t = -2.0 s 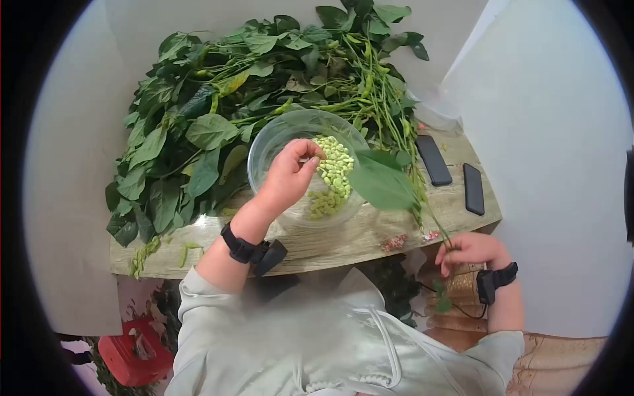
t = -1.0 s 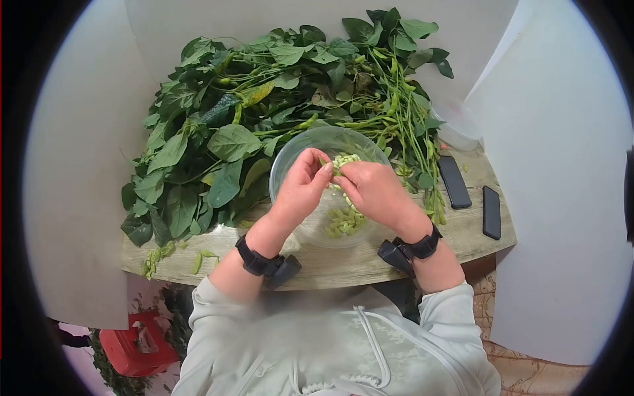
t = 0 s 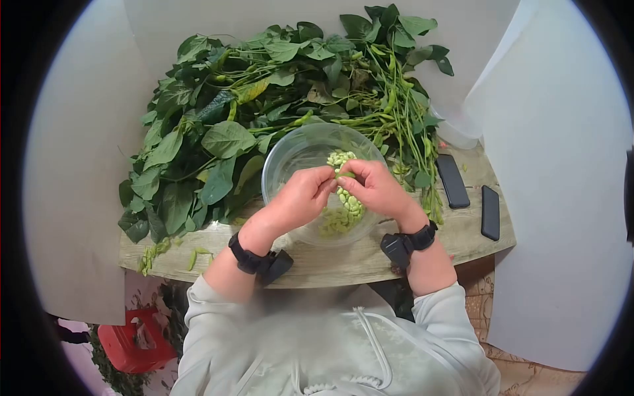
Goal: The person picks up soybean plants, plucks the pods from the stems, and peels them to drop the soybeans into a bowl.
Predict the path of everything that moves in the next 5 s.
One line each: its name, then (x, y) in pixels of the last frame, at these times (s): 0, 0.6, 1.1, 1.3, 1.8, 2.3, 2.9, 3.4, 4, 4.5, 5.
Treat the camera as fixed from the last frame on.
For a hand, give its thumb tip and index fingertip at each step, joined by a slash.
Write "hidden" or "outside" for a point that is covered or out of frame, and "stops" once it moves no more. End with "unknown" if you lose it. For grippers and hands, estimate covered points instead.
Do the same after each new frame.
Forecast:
left hand: (333, 185)/(330, 189) (330, 175)/(324, 188) (333, 170)/(330, 170) (319, 160)/(327, 175) (330, 175)/(325, 180) (331, 176)/(328, 181) (329, 194)/(330, 191) (329, 193)/(328, 192) (336, 184)/(330, 188) (330, 174)/(331, 190) (333, 186)/(331, 190)
right hand: (340, 182)/(344, 184) (344, 181)/(340, 174) (342, 174)/(339, 166) (342, 180)/(336, 170) (336, 191)/(341, 184) (340, 172)/(344, 177) (336, 185)/(340, 193) (338, 186)/(343, 192) (343, 181)/(340, 189) stops

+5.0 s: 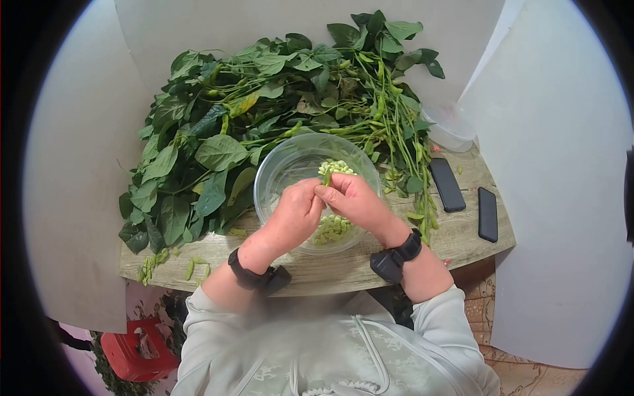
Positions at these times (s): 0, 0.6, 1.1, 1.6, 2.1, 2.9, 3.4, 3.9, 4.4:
green soybean pod: (326, 180) (327, 184) (323, 179) (324, 187) (318, 179) (333, 165) (357, 216) hidden hidden
left hand: (321, 195)/(319, 199) (318, 194)/(317, 199) (318, 194)/(318, 197) (316, 184)/(322, 199) (312, 186)/(312, 195) (332, 196)/(326, 167) (326, 190)/(329, 175) (333, 193)/(311, 204) (338, 201)/(333, 157)
right hand: (318, 185)/(324, 201) (330, 192)/(330, 197) (324, 186)/(324, 183) (329, 183)/(319, 183) (326, 179)/(323, 178) (335, 173)/(332, 166) (364, 222)/(351, 214) (429, 235)/(436, 244) (397, 163)/(400, 159)

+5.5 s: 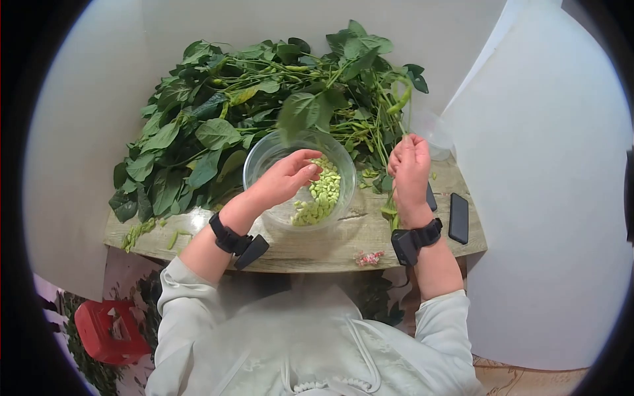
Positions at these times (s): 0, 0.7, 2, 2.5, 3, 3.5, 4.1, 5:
leafy soybean plant: (381, 99) (375, 93) (350, 117) (364, 130) (376, 135) (382, 137) (388, 137) (395, 137)
green soybean pod: (400, 102) (400, 102) (400, 102) (400, 102) (400, 102) (398, 189) (399, 194) (394, 199)
left hand: (316, 166)/(322, 155) (331, 232)/(334, 192) (362, 160)/(367, 161) (378, 178)/(382, 186) (380, 203)/(381, 216) (383, 222)/(385, 231) (360, 212)/(343, 192) (338, 212)/(336, 199)
right hand: (404, 137)/(401, 139) (386, 129)/(389, 137) (378, 156)/(380, 150) (388, 169)/(396, 151) (387, 160)/(392, 147) (386, 134)/(376, 136) (390, 142)/(387, 146) (401, 142)/(402, 144)

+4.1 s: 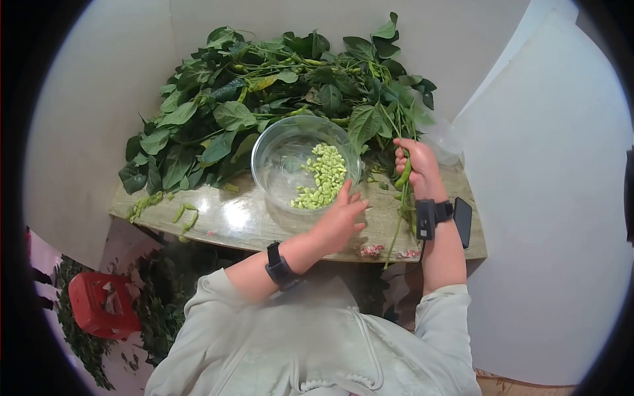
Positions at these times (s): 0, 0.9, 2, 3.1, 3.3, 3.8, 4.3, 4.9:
leafy soybean plant: (398, 134) (406, 135) (376, 129) (381, 121) (378, 121) (357, 102) stops
green soybean pod: (403, 174) (397, 175) (380, 157) (354, 143) (348, 140) (323, 138) (304, 133) (301, 130)
left hand: (365, 201)/(350, 182) (344, 199)/(343, 188) (375, 176)/(366, 175) (365, 191)/(359, 194) (346, 146)/(349, 160) (325, 140)/(333, 149) (311, 135)/(321, 140) (310, 142)/(317, 144)
right hand: (400, 139)/(396, 142) (410, 139)/(411, 141) (375, 144)/(373, 148) (386, 146)/(384, 146) (381, 141)/(384, 144) (384, 147)/(399, 132) (376, 189)/(387, 183) (400, 122)/(402, 125)

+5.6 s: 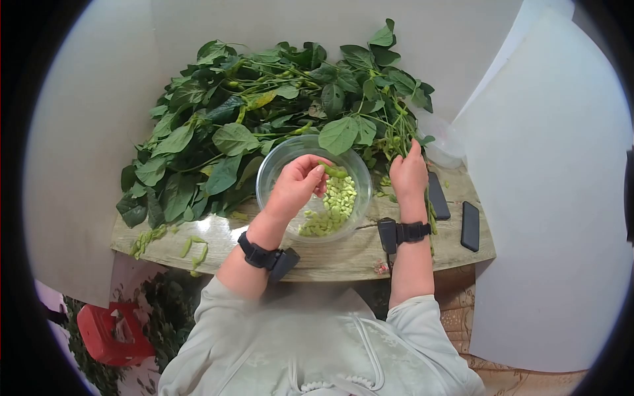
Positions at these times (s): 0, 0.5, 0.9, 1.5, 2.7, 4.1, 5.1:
left hand: (323, 166)/(330, 166) (315, 161)/(322, 161) (317, 164)/(319, 154) (328, 183)/(330, 177) (337, 189)/(329, 191) (327, 176)/(323, 181) (325, 174)/(323, 182)
right hand: (400, 157)/(414, 143) (339, 172)/(338, 165) (345, 180)/(344, 173) (340, 176)/(346, 183) (344, 180)/(345, 190) (333, 173)/(335, 173) (331, 179)/(329, 177)

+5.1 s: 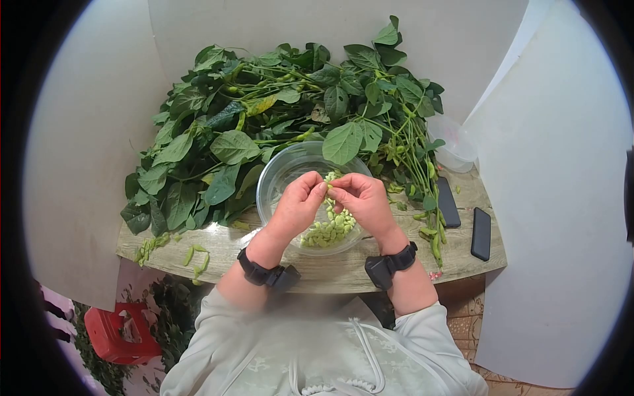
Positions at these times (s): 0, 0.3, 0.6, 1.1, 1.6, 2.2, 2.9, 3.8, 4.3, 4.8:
left hand: (325, 184)/(323, 192) (326, 185)/(324, 193) (328, 186)/(326, 193) (324, 185)/(324, 185) (326, 184)/(328, 187) (329, 184)/(328, 195) (325, 184)/(322, 205) (330, 188)/(330, 181) (313, 173)/(321, 174) (327, 185)/(336, 178)
right hand: (331, 190)/(330, 188) (331, 190)/(329, 188) (333, 189)/(331, 188) (344, 180)/(344, 178) (336, 186)/(334, 183) (339, 187)/(338, 186) (343, 192)/(344, 195) (341, 183)/(345, 190) (340, 186)/(338, 187) (337, 186)/(334, 188)

